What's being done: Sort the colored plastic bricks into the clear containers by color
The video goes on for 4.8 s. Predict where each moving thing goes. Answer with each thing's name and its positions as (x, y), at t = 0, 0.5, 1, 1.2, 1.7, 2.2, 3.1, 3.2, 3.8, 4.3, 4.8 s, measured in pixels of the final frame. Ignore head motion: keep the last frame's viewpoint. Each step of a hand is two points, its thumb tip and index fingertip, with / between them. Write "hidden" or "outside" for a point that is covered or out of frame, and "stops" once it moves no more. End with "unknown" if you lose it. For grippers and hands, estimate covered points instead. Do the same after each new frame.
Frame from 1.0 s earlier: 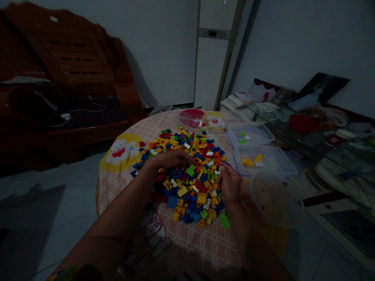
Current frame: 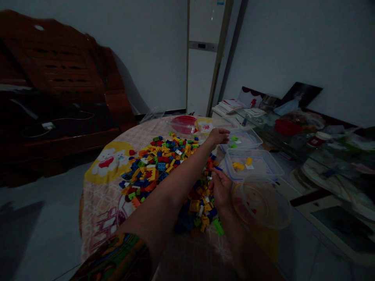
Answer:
left hand: (228, 137)/(228, 135) (193, 149)/(194, 145) (154, 143)/(154, 139) (138, 146)/(137, 142) (133, 154)/(132, 150) (135, 155)/(134, 151) (138, 156)/(140, 152) stops
right hand: (213, 171)/(209, 169) (212, 173)/(208, 170) (212, 174)/(208, 170) (211, 174)/(208, 171) (211, 173)/(208, 171) (211, 173)/(208, 170) (206, 176)/(204, 174) (205, 176)/(203, 174) (203, 177)/(202, 176) (188, 174)/(185, 172) (147, 171)/(154, 170)

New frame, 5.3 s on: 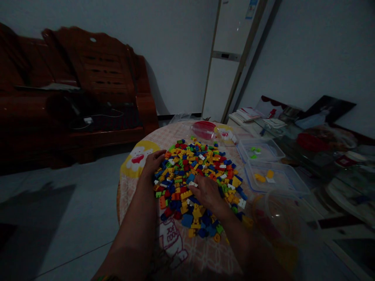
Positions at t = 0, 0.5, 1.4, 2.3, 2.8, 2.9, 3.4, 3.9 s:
small blue brick: hidden hidden (225, 160) (241, 142) (238, 140) stops
right hand: (191, 186)/(194, 185) (199, 198)/(198, 193) (223, 163)/(227, 162) (241, 140)/(240, 142) unknown

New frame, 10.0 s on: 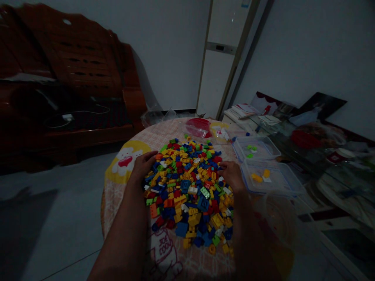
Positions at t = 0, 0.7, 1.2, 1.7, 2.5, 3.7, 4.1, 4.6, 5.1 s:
small blue brick: hidden (216, 161) (225, 142) (244, 131) stops
small white brick: hidden hidden hidden hidden hidden hidden (222, 164) (222, 147) (221, 128)
right hand: (220, 172)/(218, 165) (215, 165)/(215, 162) (227, 138)/(226, 138) (225, 130)/(226, 129) (200, 176)/(196, 170) (219, 169)/(219, 166) (222, 166)/(222, 166) (221, 147)/(221, 151) (218, 128)/(220, 124)

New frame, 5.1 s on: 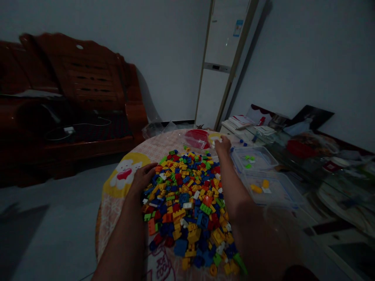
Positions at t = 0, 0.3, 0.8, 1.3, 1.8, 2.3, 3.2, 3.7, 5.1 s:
right hand: (217, 140)/(219, 135) (204, 162)/(204, 155) (213, 200)/(211, 186) (200, 204)/(199, 190) (220, 201)/(219, 188) (205, 207)/(200, 197) (229, 202)/(224, 197) (205, 206)/(198, 202) (235, 239)/(231, 236)

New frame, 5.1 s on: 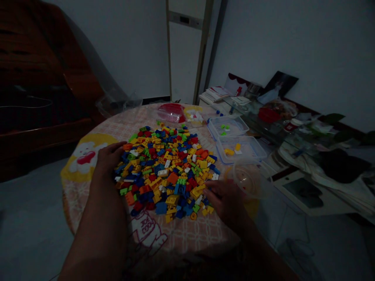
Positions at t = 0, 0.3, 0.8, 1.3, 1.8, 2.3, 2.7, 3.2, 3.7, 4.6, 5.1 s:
flat yellow brick: (205, 186) (227, 167) (236, 152) stops
small yellow brick: hidden hidden hidden hidden hidden hidden (205, 156) (205, 159) (234, 141) (235, 151) (235, 151)
left hand: (126, 149)/(126, 145) (125, 150)/(126, 145) (125, 149)/(126, 144) (125, 150)/(126, 145) (127, 149)/(127, 144) (126, 149)/(127, 145) (126, 149)/(127, 145) (126, 149)/(127, 145) (127, 149)/(127, 145) (124, 148)/(124, 143) (122, 135)/(121, 127)
right hand: (205, 191)/(203, 190) (230, 171)/(228, 168) (214, 160)/(211, 159) (201, 165)/(203, 165) (201, 165)/(199, 159) (199, 161)/(199, 160) (203, 158)/(204, 156) (204, 157)/(202, 156) (229, 142)/(234, 137) (199, 167)/(194, 165) (215, 199)/(211, 196)

